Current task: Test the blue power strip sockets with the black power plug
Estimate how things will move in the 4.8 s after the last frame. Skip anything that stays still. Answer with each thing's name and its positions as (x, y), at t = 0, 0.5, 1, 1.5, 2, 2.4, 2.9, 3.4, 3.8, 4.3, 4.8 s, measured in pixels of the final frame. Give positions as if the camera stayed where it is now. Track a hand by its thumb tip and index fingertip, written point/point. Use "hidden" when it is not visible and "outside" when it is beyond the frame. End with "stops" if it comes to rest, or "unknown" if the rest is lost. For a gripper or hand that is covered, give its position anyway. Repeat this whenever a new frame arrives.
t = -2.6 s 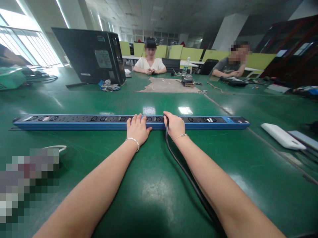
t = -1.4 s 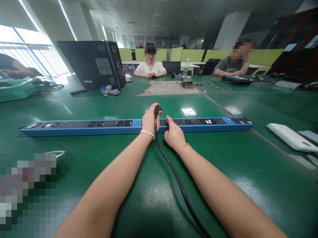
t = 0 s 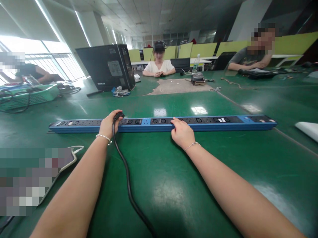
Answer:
black power plug with cable: (119, 115) (118, 119) (119, 121) (118, 121) (143, 118) (143, 118) (145, 121) (141, 115) (170, 117) (173, 118) (173, 121)
left hand: (122, 117)/(122, 111) (120, 121)/(121, 115) (121, 123)/(122, 117) (119, 121)/(120, 115) (145, 121)/(146, 115) (145, 121)/(146, 115) (148, 123)/(149, 117) (144, 118)/(145, 112) (172, 120)/(172, 114) (177, 120)/(175, 114) (176, 123)/(175, 116)
right hand: (174, 129)/(170, 122) (174, 129)/(170, 122) (174, 129)/(170, 122) (176, 129)/(172, 120) (176, 129)/(172, 120) (176, 129)/(172, 120) (183, 128)/(180, 118) (188, 129)/(187, 116) stops

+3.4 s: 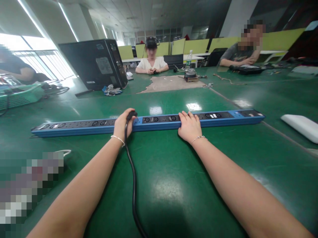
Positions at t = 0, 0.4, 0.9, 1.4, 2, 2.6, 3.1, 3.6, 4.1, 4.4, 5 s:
black power plug with cable: (132, 114) (162, 115) (166, 116) (165, 119) (163, 121) (165, 119) (206, 109) (202, 115) (236, 99) (235, 110) (232, 111)
left hand: (135, 117)/(136, 111) (164, 117)/(165, 111) (169, 117)/(168, 111) (168, 121)/(167, 113) (162, 120)/(160, 113) (164, 123)/(161, 115) (169, 127)/(162, 115) stops
right hand: (181, 126)/(180, 113) (181, 125)/(180, 114) (181, 125)/(180, 113) (180, 124)/(178, 112) (163, 120)/(160, 113) (165, 117)/(162, 112) (206, 109)/(204, 105) (201, 116)/(198, 110) (236, 105)/(236, 98) (239, 111)/(236, 106) (235, 112)/(232, 107)

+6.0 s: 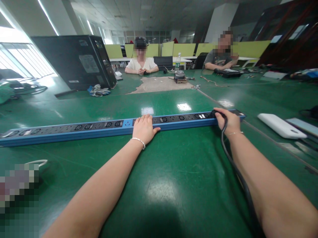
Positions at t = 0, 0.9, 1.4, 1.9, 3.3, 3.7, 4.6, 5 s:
black power plug with cable: (215, 113) (224, 110) (223, 111) (224, 111) (216, 111) (214, 113) (194, 112) (190, 115)
right hand: (216, 114)/(214, 110) (228, 111)/(227, 107) (225, 113)/(224, 109) (230, 111)/(228, 107) (220, 112)/(217, 107) (217, 114)/(214, 109) (196, 112)/(194, 108) (191, 117)/(189, 111)

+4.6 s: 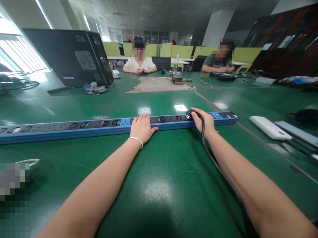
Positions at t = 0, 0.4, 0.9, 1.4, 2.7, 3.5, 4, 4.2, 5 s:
black power plug with cable: (190, 113) (187, 116) (176, 112) (153, 117) (154, 120) (118, 111) (123, 119) (124, 121) (81, 113)
left hand: (157, 128)/(150, 116) (157, 127)/(149, 116) (157, 128)/(149, 116) (156, 126)/(147, 114) (152, 121)/(155, 115) (124, 113)/(120, 108) (126, 122)/(124, 116) (127, 123)/(125, 118) (88, 116)/(83, 110)
right hand: (193, 113)/(191, 109) (187, 117)/(186, 112) (179, 113)/(177, 108) (153, 117)/(150, 112) (163, 131)/(156, 118) stops

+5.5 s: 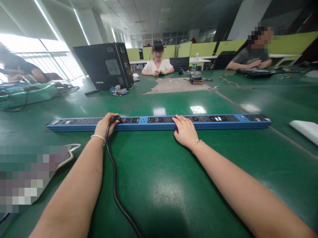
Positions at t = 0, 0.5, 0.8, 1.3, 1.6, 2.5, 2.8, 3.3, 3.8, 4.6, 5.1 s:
black power plug with cable: (116, 118) (115, 119) (126, 114) (140, 116) (141, 118) (165, 113) (168, 114) (169, 119) (167, 118) (212, 112) (207, 115)
left hand: (118, 121)/(116, 115) (117, 121)/(115, 115) (128, 116)/(125, 110) (143, 118)/(141, 113) (144, 121)/(142, 115) (167, 117)/(165, 111) (170, 118)/(169, 112) (171, 121)/(169, 115) (167, 121)/(165, 112) (172, 127)/(168, 117) (172, 128)/(169, 117)

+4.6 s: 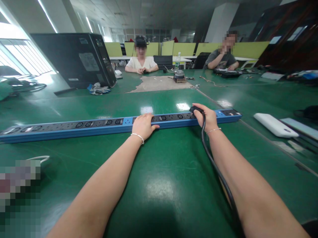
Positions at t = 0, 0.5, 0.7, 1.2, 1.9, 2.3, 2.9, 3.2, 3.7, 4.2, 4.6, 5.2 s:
black power plug with cable: (194, 109) (190, 112) (190, 112) (188, 114) (214, 111) (213, 112) (224, 109) (221, 111) (230, 108) (215, 110) (212, 112) (192, 111)
right hand: (195, 111)/(192, 105) (190, 115)/(187, 108) (192, 115)/(189, 108) (192, 116)/(189, 109) (215, 113)/(212, 108) (214, 115)/(213, 109) (225, 112)/(224, 107) (223, 113)/(221, 108) (234, 109)/(234, 104) (217, 111)/(216, 106) (214, 114)/(213, 109) (193, 112)/(192, 106)

